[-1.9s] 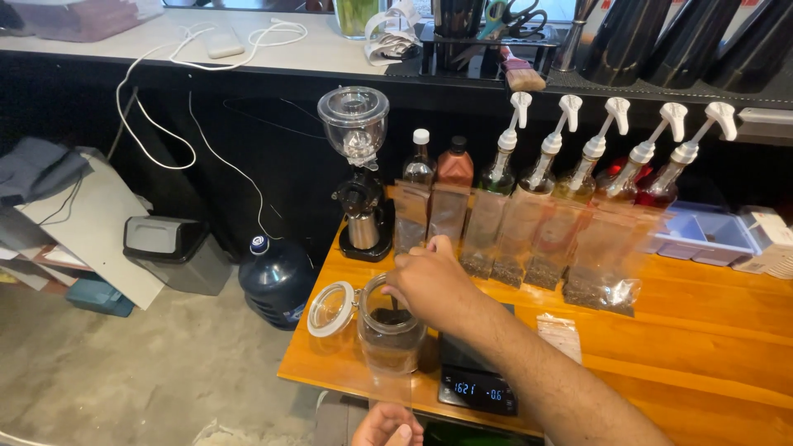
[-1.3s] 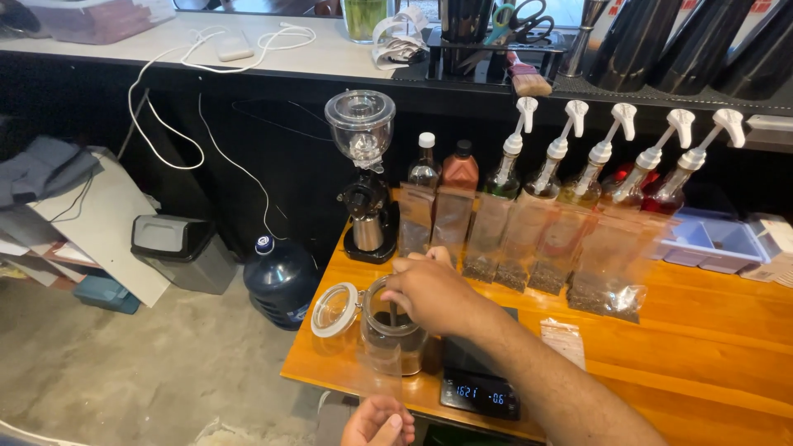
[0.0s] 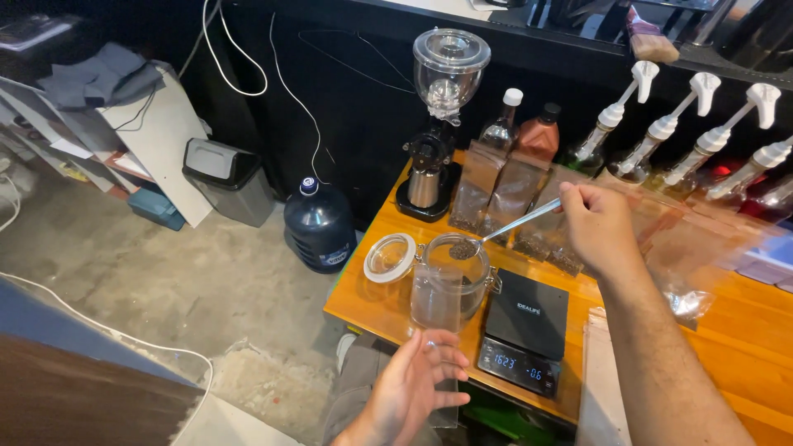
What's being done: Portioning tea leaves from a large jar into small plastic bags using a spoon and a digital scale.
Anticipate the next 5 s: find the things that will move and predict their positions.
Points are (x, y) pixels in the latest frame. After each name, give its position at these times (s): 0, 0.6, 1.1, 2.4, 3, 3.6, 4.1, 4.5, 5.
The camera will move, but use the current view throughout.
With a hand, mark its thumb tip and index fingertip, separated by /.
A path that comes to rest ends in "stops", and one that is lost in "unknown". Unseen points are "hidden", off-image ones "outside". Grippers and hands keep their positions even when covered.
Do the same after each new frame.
long metal spoon: (509, 227) (502, 236) (500, 243) (503, 248) (503, 247) (524, 233) (499, 252) (493, 262) (477, 287)
small clear plastic bag: (435, 341) (422, 337) (427, 323) (435, 334) (430, 332) (429, 338) (431, 360) stops
left hand: (418, 330)/(455, 342) (424, 343)/(430, 336) (419, 340)/(422, 319) (427, 334)/(440, 345) (428, 337)/(423, 348) (434, 344)/(432, 328) (445, 353)/(444, 327) (445, 357)/(445, 324) (448, 355)/(450, 316)
right hand: (565, 185)/(552, 215) (552, 195)/(552, 230) (549, 202)/(542, 234) (548, 209)/(542, 240) (547, 208)/(541, 240) (580, 189)/(574, 223) (551, 204)/(546, 239) (539, 211)/(546, 247) (508, 227)/(515, 260)

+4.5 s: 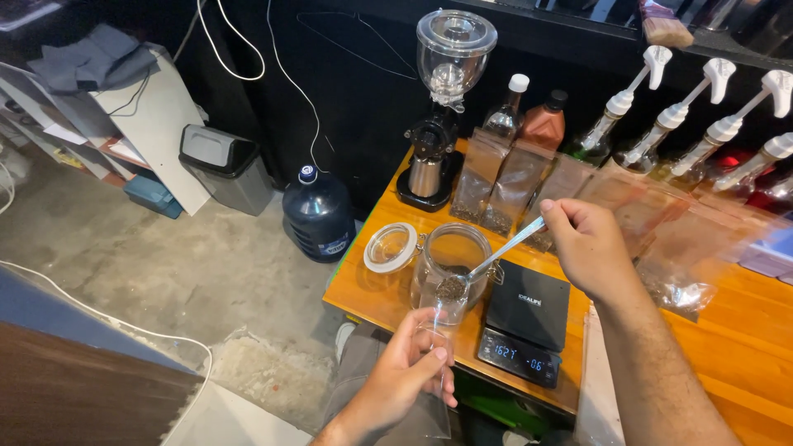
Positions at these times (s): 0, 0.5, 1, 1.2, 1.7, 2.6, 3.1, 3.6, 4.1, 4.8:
long metal spoon: (497, 254) (479, 279) (481, 283) (512, 222) (463, 260) (515, 225) (490, 255) (505, 223) (473, 253) (511, 240)
small clear plastic bag: (435, 354) (437, 354) (440, 350) (427, 347) (409, 347) (420, 348) (426, 351) (412, 345) (405, 341) (423, 343)
left hand: (446, 350)/(446, 317) (450, 348)/(452, 309) (449, 348)/(458, 325) (435, 342)/(448, 320) (417, 336)/(426, 315) (431, 335)/(441, 311) (442, 338)/(446, 316) (423, 330)/(428, 308) (419, 331)/(418, 305) (435, 334)/(438, 314)
right hand: (545, 203)/(551, 240) (513, 219)/(519, 252) (510, 233)/(504, 255) (581, 171)/(575, 210) (459, 248)/(473, 262) (572, 189)/(564, 219) (537, 209)/(547, 246) (555, 189)/(552, 211) (484, 226)/(481, 249) (568, 207)/(550, 231)

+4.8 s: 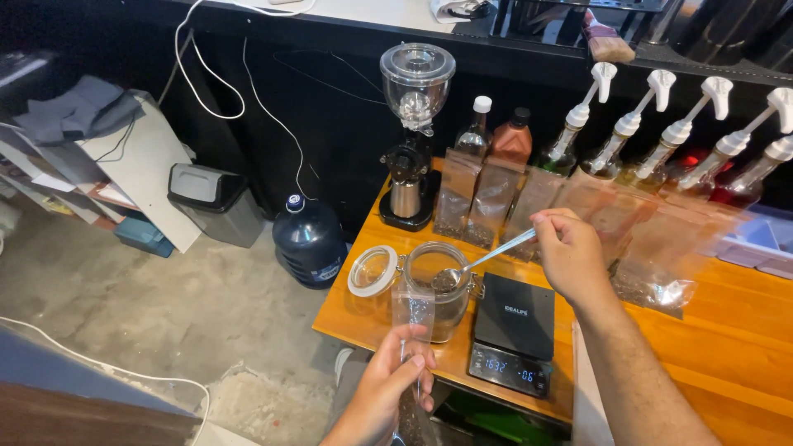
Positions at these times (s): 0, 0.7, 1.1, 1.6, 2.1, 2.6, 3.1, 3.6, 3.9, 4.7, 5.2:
long metal spoon: (491, 254) (474, 273) (468, 281) (473, 274) (494, 240) (458, 274) (445, 268) stops
small clear plastic bag: (413, 364) (422, 370) (422, 372) (420, 373) (417, 369) (407, 350) (449, 356) (520, 341) (529, 346) (517, 338) (586, 297)
left hand: (423, 353)/(426, 333) (423, 348)/(436, 333) (411, 340)/(439, 331) (412, 343)/(434, 334) (402, 343)/(427, 329) (391, 335)/(420, 317) (434, 340)/(458, 299) (510, 398)/(514, 376) (513, 398)/(520, 382) (488, 375)/(490, 370) (470, 429)/(476, 415)
right hand: (541, 217)/(527, 241) (520, 223)/(514, 251) (509, 229)/(502, 255) (519, 225)/(515, 253) (552, 203)/(543, 229) (467, 253)/(468, 260) (474, 331)/(476, 336) (557, 330)/(556, 335) (532, 361)/(533, 368) (517, 350)/(525, 361) (579, 307)/(572, 322)

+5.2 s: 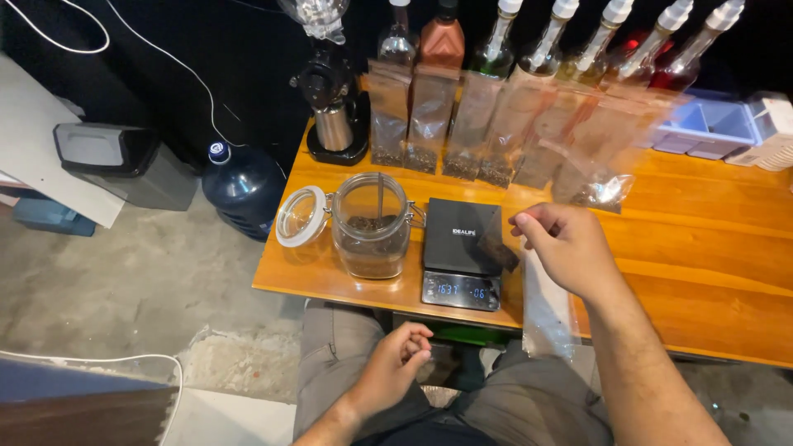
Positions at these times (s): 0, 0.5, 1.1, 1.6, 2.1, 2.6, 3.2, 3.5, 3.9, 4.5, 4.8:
long metal spoon: (379, 199) (379, 199) (379, 199) (379, 199) (379, 199) (379, 199) (379, 199) (382, 202) (372, 201) (363, 215) (391, 184)
small clear plastic bag: (527, 208) (507, 216) (495, 225) (495, 225) (495, 225) (497, 228) (413, 282) (367, 307) (363, 300) (354, 292) (361, 293)
left hand: (428, 351)/(433, 338) (423, 374)/(429, 359) (417, 363)/(423, 339) (419, 362)/(424, 344) (420, 363)/(429, 348) (405, 350)/(413, 340) (381, 323)/(406, 316) (373, 323)/(390, 319) (359, 314)/(378, 311) (353, 305)/(369, 307) (364, 307)/(367, 311)
right hand: (520, 219)/(514, 236) (532, 213)/(526, 208) (567, 232)/(583, 216) (554, 238)/(553, 228) (523, 237)/(523, 226) (514, 250)/(501, 237) (456, 234)/(440, 245) (390, 185)/(397, 175) (364, 179)/(371, 177) (352, 191)/(371, 218) (416, 142)/(401, 156)

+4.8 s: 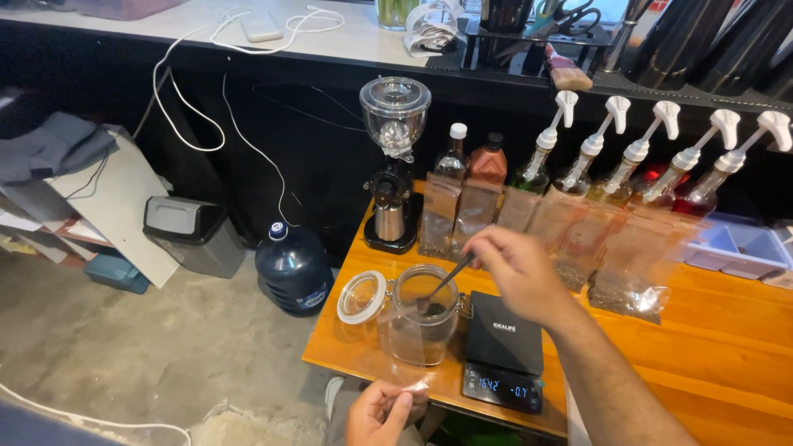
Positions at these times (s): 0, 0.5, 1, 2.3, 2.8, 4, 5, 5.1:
long metal spoon: (450, 278) (562, 283) (520, 316) (470, 360) (487, 327) (431, 296) stops
small clear plastic bag: (406, 378) (429, 368) (445, 379) (449, 384) (447, 374) (491, 395) (553, 295) (543, 296)
left hand: (410, 393)/(412, 397) (432, 390)/(435, 393) (442, 395)/(450, 401) (424, 395)/(453, 380) (420, 397)/(443, 378) (474, 414)/(490, 417) (430, 445)/outside (430, 445)/outside
right hand: (476, 246)/(462, 255) (653, 260)/(633, 262) (575, 289)/(553, 297) (477, 313)/(483, 338) (517, 273)/(522, 300) (483, 409)/(488, 413) (536, 303)/(539, 305) (532, 299)/(537, 303)

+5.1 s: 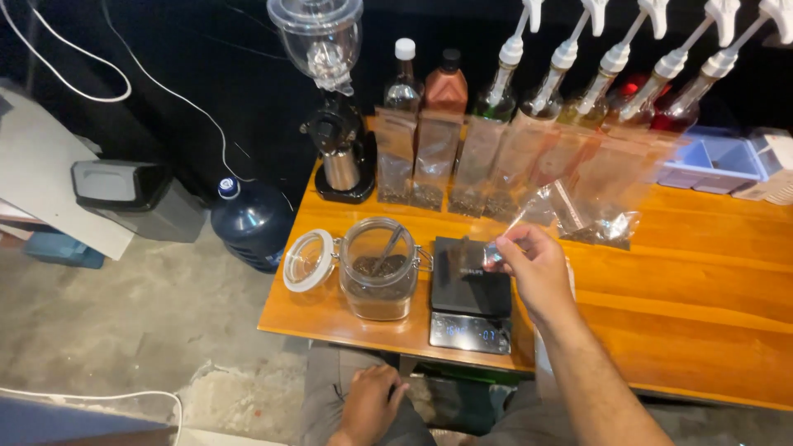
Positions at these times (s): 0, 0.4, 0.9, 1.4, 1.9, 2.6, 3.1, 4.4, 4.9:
small clear plastic bag: (511, 235) (485, 263) (485, 263) (485, 263) (485, 263) (557, 191) (564, 180) (562, 176) (566, 162)
right hand: (499, 240)/(504, 243) (592, 283)/(604, 278) (613, 304)/(613, 297) (558, 302)/(556, 292) (525, 294)/(524, 270) (581, 199)/(576, 193) (583, 187)/(584, 176) (524, 265)/(540, 244) (540, 194)/(554, 163)

